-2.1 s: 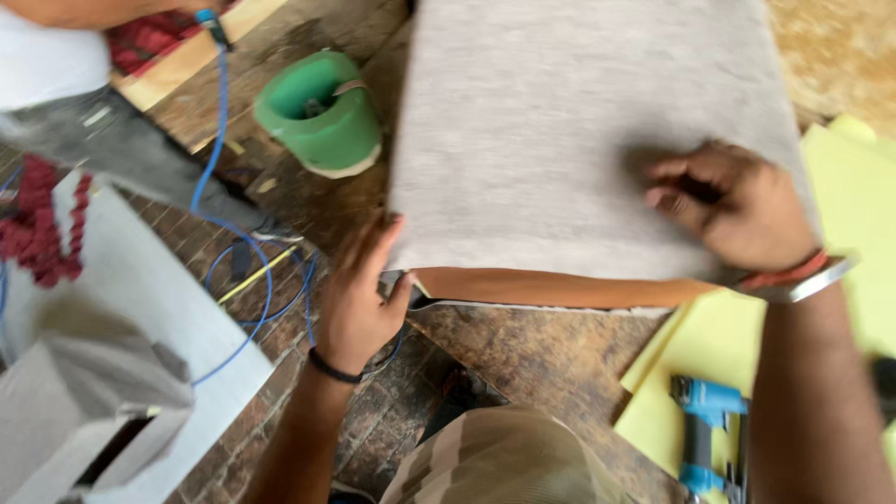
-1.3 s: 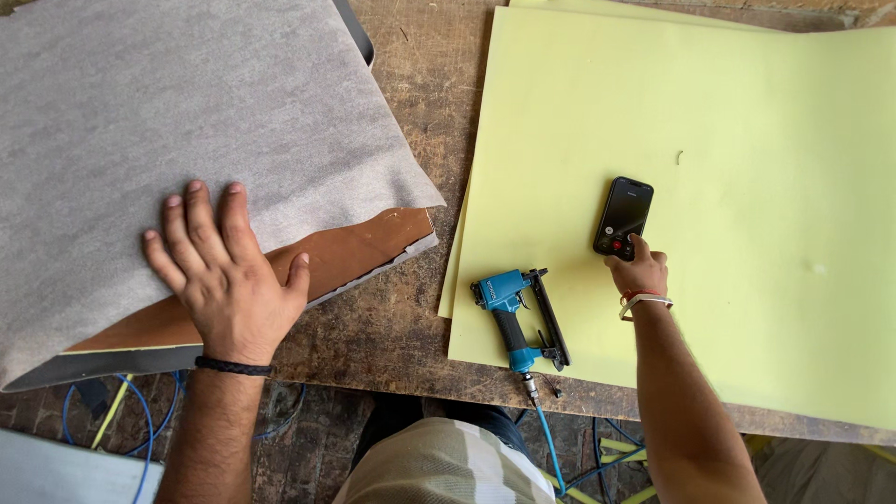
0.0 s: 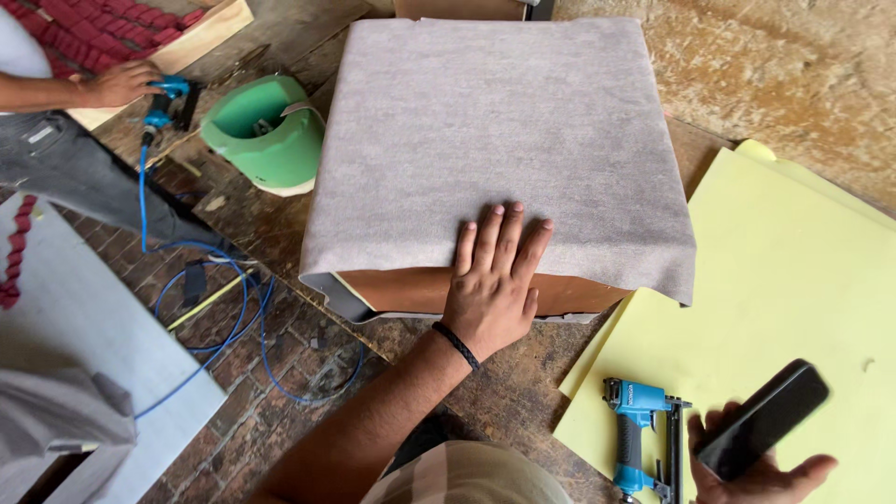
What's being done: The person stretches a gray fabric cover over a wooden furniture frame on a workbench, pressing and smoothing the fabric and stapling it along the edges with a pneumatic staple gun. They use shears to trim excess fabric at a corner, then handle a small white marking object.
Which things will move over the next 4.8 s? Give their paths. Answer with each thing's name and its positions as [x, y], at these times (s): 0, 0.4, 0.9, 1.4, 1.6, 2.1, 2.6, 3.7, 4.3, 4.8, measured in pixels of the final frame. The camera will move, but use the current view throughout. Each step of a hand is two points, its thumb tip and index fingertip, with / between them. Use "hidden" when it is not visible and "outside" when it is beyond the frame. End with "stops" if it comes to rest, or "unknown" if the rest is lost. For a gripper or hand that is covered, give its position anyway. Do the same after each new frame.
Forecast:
wooden furniture frame with gray fabric cover: [497, 161] [497, 161] [497, 161] [497, 161] [497, 161] [497, 161] [497, 161] [451, 152] [495, 186] [493, 187]
black smartphone: [760, 419] [724, 461] outside outside hidden hidden hidden hidden hidden hidden
left hand: [532, 289]/[543, 219] [544, 298]/[550, 237] outside/[539, 498] outside outside outside [408, 314]/[396, 302] [338, 302]/[321, 297] [369, 284]/[382, 205] [366, 294]/[381, 207]
right hand: [828, 461]/[751, 397] [786, 490]/[717, 423] outside outside outside outside [497, 411]/[493, 396] [385, 296]/[400, 263] [361, 291]/[364, 296] [611, 431]/[663, 426]

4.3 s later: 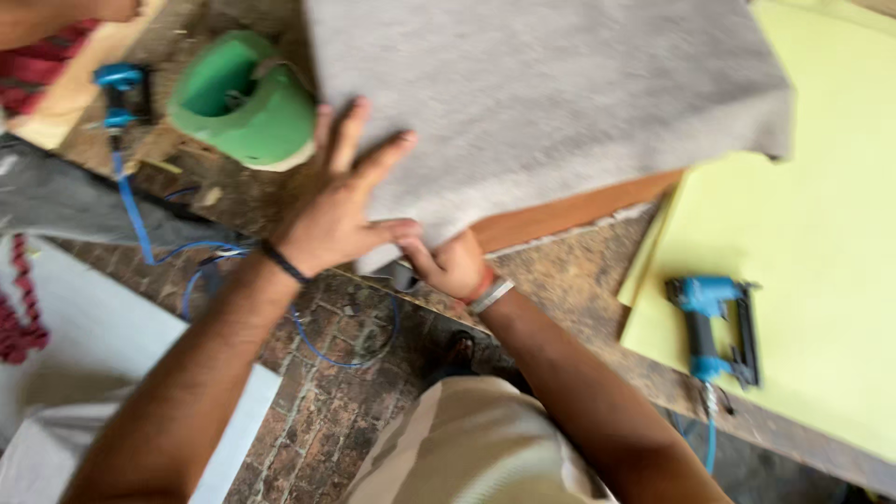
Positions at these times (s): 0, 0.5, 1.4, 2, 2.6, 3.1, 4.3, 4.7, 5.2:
wooden furniture frame with gray fabric cover: [539, 77] [531, 82] [531, 82] [531, 82] [531, 82] [532, 32] [523, 64] [514, 72] [514, 72]
blue pneumatic staple gun: [711, 319] [714, 316] [469, 300] [555, 291] [723, 275] [723, 275] [723, 275] [723, 275] [734, 275]
left hand: [409, 231]/[403, 137] [410, 242]/[404, 139] [400, 239]/[443, 160] [400, 236]/[408, 144] [473, 78]/[444, 15] [550, 116]/[553, 55] [696, 149]/[770, 101] [680, 143]/[742, 126] [693, 153]/[749, 124]
right hand: [402, 241]/[404, 245] [676, 322]/[729, 305] [456, 320]/[472, 312] [548, 312]/[566, 281] [628, 178]/[584, 190] [577, 187]/[571, 162] [721, 144]/[698, 143] [668, 236]/[677, 243] [675, 294]/[710, 290]

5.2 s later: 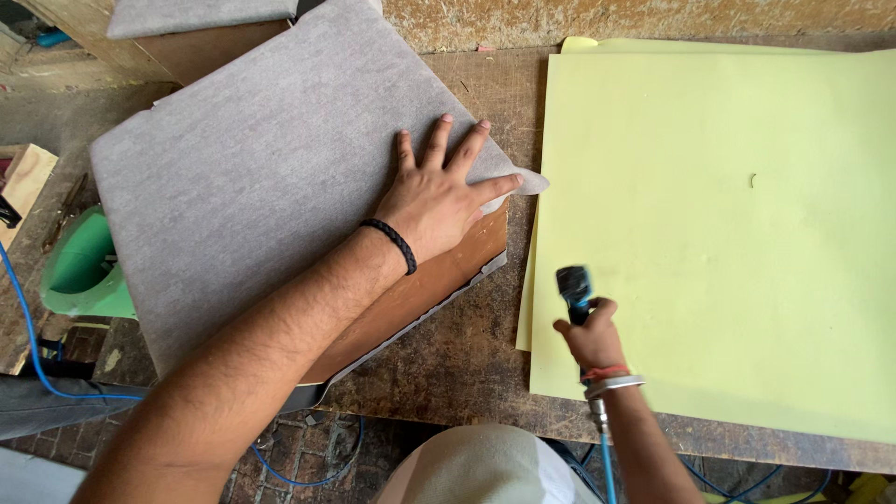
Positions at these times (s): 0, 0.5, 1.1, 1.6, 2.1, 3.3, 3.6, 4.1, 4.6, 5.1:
blue pneumatic staple gun: [577, 298] [549, 246] [524, 259] [487, 284] [443, 317] [345, 388] [329, 396] [393, 394] [539, 348] [566, 285]
left hand: [482, 214]/[515, 180] [464, 198]/[516, 174] [403, 195]/[403, 138] [410, 262]/[442, 191] [386, 265]/[401, 196] [312, 260]/[351, 214] [302, 241]/[347, 210] [364, 276]/[360, 206] [494, 191]/[506, 144] [485, 197]/[483, 201]
right hand: [559, 322]/[591, 307] [534, 271]/[537, 254] [514, 280]/[518, 264] [486, 304]/[489, 289] [442, 333]/[448, 326] [350, 405]/[362, 386] [337, 417]/[351, 404] [387, 415]/[407, 406] [511, 363]/[521, 387] [539, 297]/[537, 295]

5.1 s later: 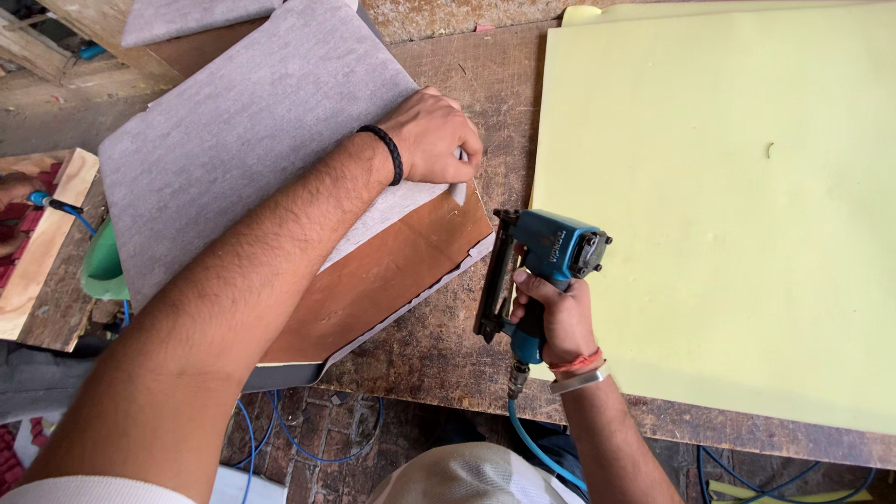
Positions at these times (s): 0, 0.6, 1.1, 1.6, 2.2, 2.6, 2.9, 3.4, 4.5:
wooden furniture frame with gray fabric cover: [280, 168] [282, 167] [281, 162] [274, 163] [274, 171] [264, 177] [278, 179] [288, 207] [304, 216]
blue pneumatic staple gun: [542, 263] [500, 233] [498, 226] [493, 231] [593, 267] [580, 277] stops
left hand: [462, 175]/[460, 179] [473, 159]/[461, 170] [475, 150]/[458, 164] [476, 148]/[459, 163] [465, 100]/[456, 117] [470, 129]/[454, 141] [432, 271]/[422, 283] [305, 270]/[321, 254] [322, 259]/[328, 247]
right hand: [517, 277]/[517, 275] [479, 262]/[472, 243] [480, 264]/[472, 236] [481, 266]/[475, 245] [564, 292]/[589, 260] [544, 320]/[586, 260] [544, 321]/[584, 264] [544, 322]/[584, 262] [263, 89]/[328, 73]

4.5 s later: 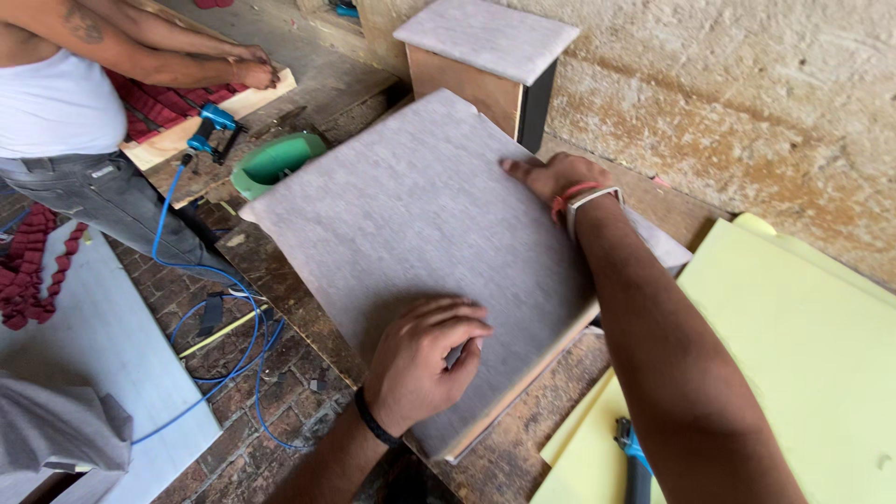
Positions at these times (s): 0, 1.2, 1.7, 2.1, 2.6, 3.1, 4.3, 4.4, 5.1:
left hand: [473, 335]/[482, 327] [418, 327]/[404, 272] outside outside outside outside outside outside outside
right hand: [501, 166]/[546, 176] [525, 218]/[541, 188] outside outside outside outside outside outside outside

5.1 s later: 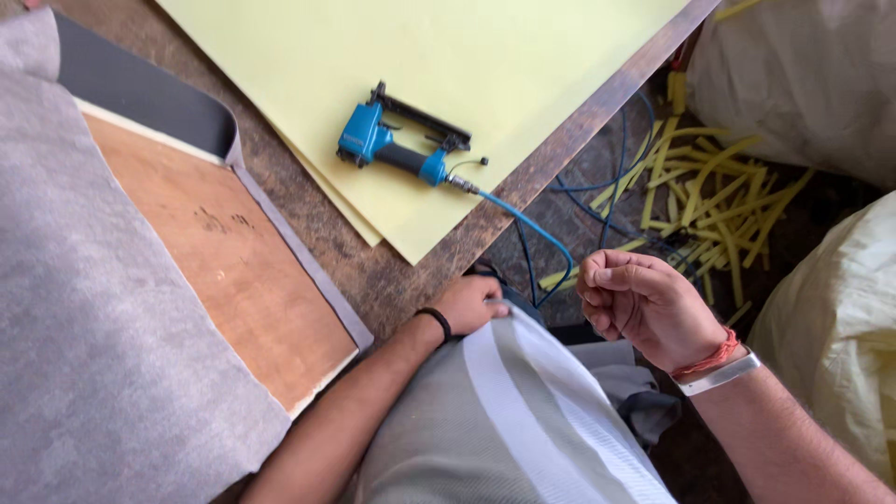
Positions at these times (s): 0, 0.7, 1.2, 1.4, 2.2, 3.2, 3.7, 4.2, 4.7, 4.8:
wooden furniture frame with gray fabric cover: [112, 301] [112, 301] [112, 301] [112, 301] [112, 301] [112, 301] [112, 301] [85, 283] [78, 298] [78, 299]
small white marking object: hidden hidden [356, 139] [351, 123] [335, 147] hidden hidden hidden hidden hidden
left hand: [511, 316]/[499, 308] [437, 270]/[442, 268] [335, 141]/[329, 121] [340, 125]/[327, 107] [312, 143]/[322, 136] [79, 250]/[87, 233] outside outside outside outside
right hand: [601, 270]/[597, 284] [464, 165]/[445, 179] [388, 136]/[361, 132] [380, 123]/[356, 122] [365, 131]/[344, 141] [367, 223]/[317, 205] outside outside outside outside

